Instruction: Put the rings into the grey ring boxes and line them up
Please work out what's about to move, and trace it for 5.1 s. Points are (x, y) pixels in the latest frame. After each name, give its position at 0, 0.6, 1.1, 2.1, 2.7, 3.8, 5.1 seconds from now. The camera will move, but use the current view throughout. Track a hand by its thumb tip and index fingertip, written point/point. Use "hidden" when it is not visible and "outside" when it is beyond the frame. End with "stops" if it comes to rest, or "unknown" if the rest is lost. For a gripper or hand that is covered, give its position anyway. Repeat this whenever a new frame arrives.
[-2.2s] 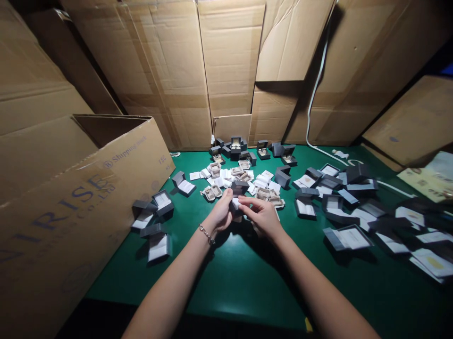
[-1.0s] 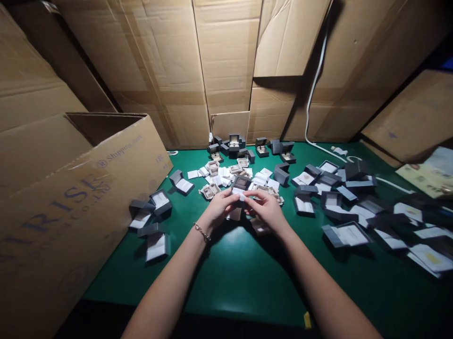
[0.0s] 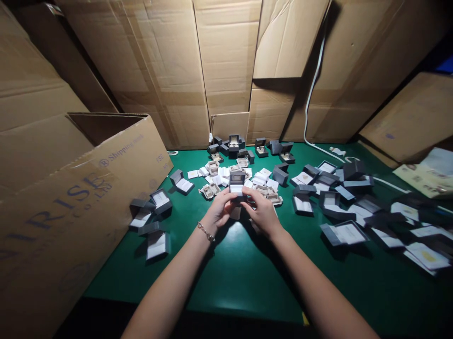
grey ring box: (237, 185) (236, 187) (236, 189) (212, 183) (215, 182) (220, 185) (225, 187)
white ring pad: hidden hidden hidden (247, 185) (248, 185) (244, 191) (245, 207)
left hand: (240, 195)/(240, 187) (239, 195)/(235, 192) (239, 200)/(238, 188) (210, 183)/(213, 181) (213, 185)/(214, 183) (216, 187)/(218, 185) (221, 189)/(225, 186)
right hand: (243, 202)/(238, 192) (243, 205)/(233, 194) (243, 204)/(233, 200) (253, 197)/(247, 193) (258, 199)/(250, 190) (247, 199)/(248, 192) (253, 198)/(247, 193)

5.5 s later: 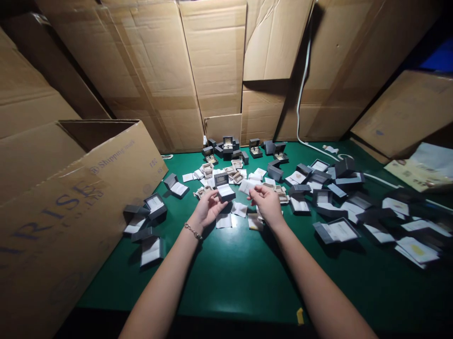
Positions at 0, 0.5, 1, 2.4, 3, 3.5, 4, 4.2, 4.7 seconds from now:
grey ring box: (224, 187) (238, 203) (240, 203) (249, 202) (242, 201) (196, 178) (174, 182) (168, 182) (185, 181)
white ring pad: (247, 186) (239, 205) (241, 207) (246, 204) (239, 208) (195, 182) hidden hidden hidden
left hand: (219, 192)/(225, 189) (239, 203)/(242, 198) (241, 207)/(242, 203) (241, 200)/(244, 199) (245, 218)/(242, 191) (201, 185)/(188, 172) (181, 189)/(174, 182) (178, 190)/(176, 181) (190, 190)/(183, 180)
right hand: (248, 189)/(247, 190) (242, 195)/(240, 198) (242, 196)/(244, 199) (250, 192)/(250, 190) (244, 197)/(244, 188) (244, 198)/(242, 188) (245, 199)/(239, 191) (249, 195)/(243, 189) (276, 175)/(277, 173)

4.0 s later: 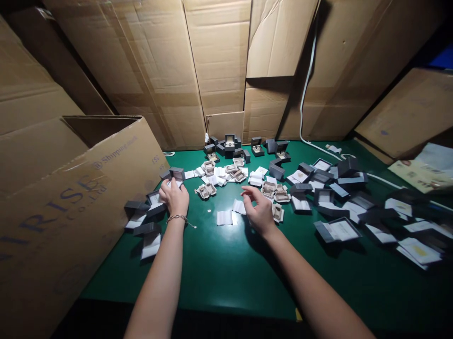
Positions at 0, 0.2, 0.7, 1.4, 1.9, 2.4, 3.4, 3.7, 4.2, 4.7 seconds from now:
grey ring box: (176, 179) (170, 179) (186, 178) stops
grey ring box: (276, 169) (276, 169) (274, 168) (225, 181) (206, 183) (212, 185) (228, 191) (233, 193) (234, 197) (237, 203)
white ring pad: (240, 206) (240, 206) (240, 206) (238, 206) (237, 206) (239, 206) (232, 196) hidden hidden hidden
left hand: (182, 186)/(175, 179) (179, 187)/(178, 178) (191, 187)/(185, 177) (230, 189)/(235, 187) (201, 181)/(216, 180) (205, 181)/(220, 184) unknown
right hand: (246, 196)/(240, 188) (250, 193)/(244, 187) (277, 173)/(278, 172) (227, 200)/(224, 193) (238, 202)/(241, 200) (239, 207)/(239, 206) (237, 196)/(238, 198) (241, 199)/(238, 198) (233, 200)/(234, 189) (236, 202)/(232, 193)

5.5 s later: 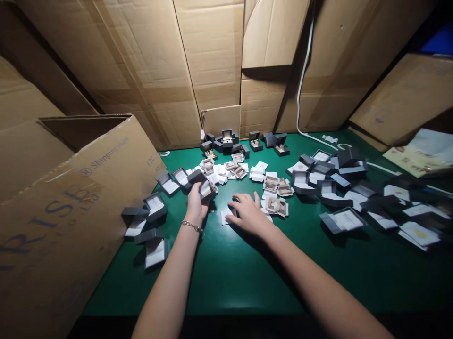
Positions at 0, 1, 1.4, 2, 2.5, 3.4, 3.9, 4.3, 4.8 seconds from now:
grey ring box: (202, 186) (218, 195) (215, 193) (219, 194) (221, 194) (229, 192) (229, 191) (230, 192) (229, 198)
white ring pad: (227, 217) (233, 203) (235, 194) (235, 194) (235, 196) (245, 188) stops
left hand: (203, 182)/(207, 179) (223, 193)/(224, 191) (219, 191)/(223, 186) (224, 190)/(228, 188) (224, 191)/(229, 189) (230, 197)/(234, 189) (227, 194)/(230, 189) (223, 188)/(234, 190) (223, 185)/(236, 199)
right hand: (228, 214)/(228, 206) (232, 210)/(233, 198) (234, 201)/(233, 187) (238, 189)/(234, 182) (235, 191)/(235, 189) (242, 193)/(245, 181) stops

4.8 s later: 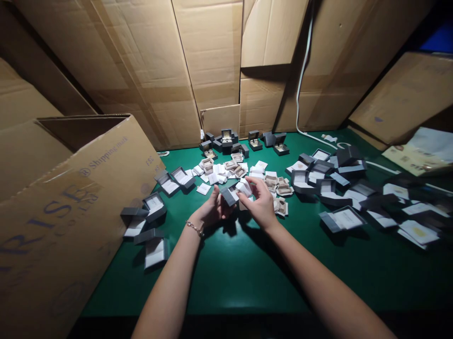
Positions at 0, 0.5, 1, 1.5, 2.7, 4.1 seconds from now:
grey ring box: (229, 198) (227, 188) (215, 186) (219, 188) (220, 191) (222, 192)
left hand: (222, 185)/(236, 198) (234, 192)/(231, 185) (209, 180)/(226, 185) (208, 181)/(230, 187) (211, 190)/(238, 187) (212, 193)/(235, 194)
right hand: (240, 193)/(243, 179) (240, 190)/(246, 176) (241, 199)/(234, 183) (238, 198)/(234, 194) (238, 194)/(241, 180) (237, 196)/(244, 176)

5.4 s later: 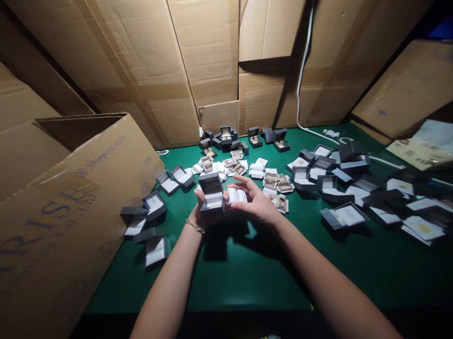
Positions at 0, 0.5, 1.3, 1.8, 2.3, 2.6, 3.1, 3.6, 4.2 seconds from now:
grey ring box: (212, 193) (213, 191) (218, 192) (215, 188) (222, 191) (227, 193) (227, 189) (230, 190) (228, 187)
white ring pad: (237, 196) (233, 185) (242, 194) (236, 186) (241, 187) (240, 185) (241, 191) (243, 193) (238, 191)
left hand: (194, 190)/(225, 199) (199, 189)/(226, 191) (204, 189)/(230, 194) (205, 183)/(226, 185) (213, 190)/(234, 189) (221, 196)/(239, 192) (230, 196)/(234, 181) (227, 195)/(236, 181) (219, 186)/(234, 178)
right hand: (231, 205)/(230, 177) (232, 196)/(233, 180) (248, 199)/(235, 184) (236, 199)/(237, 172) (239, 186)/(236, 178) (240, 184)/(240, 179) (235, 197)/(233, 182) (235, 199)/(235, 177) (232, 200)/(237, 172)

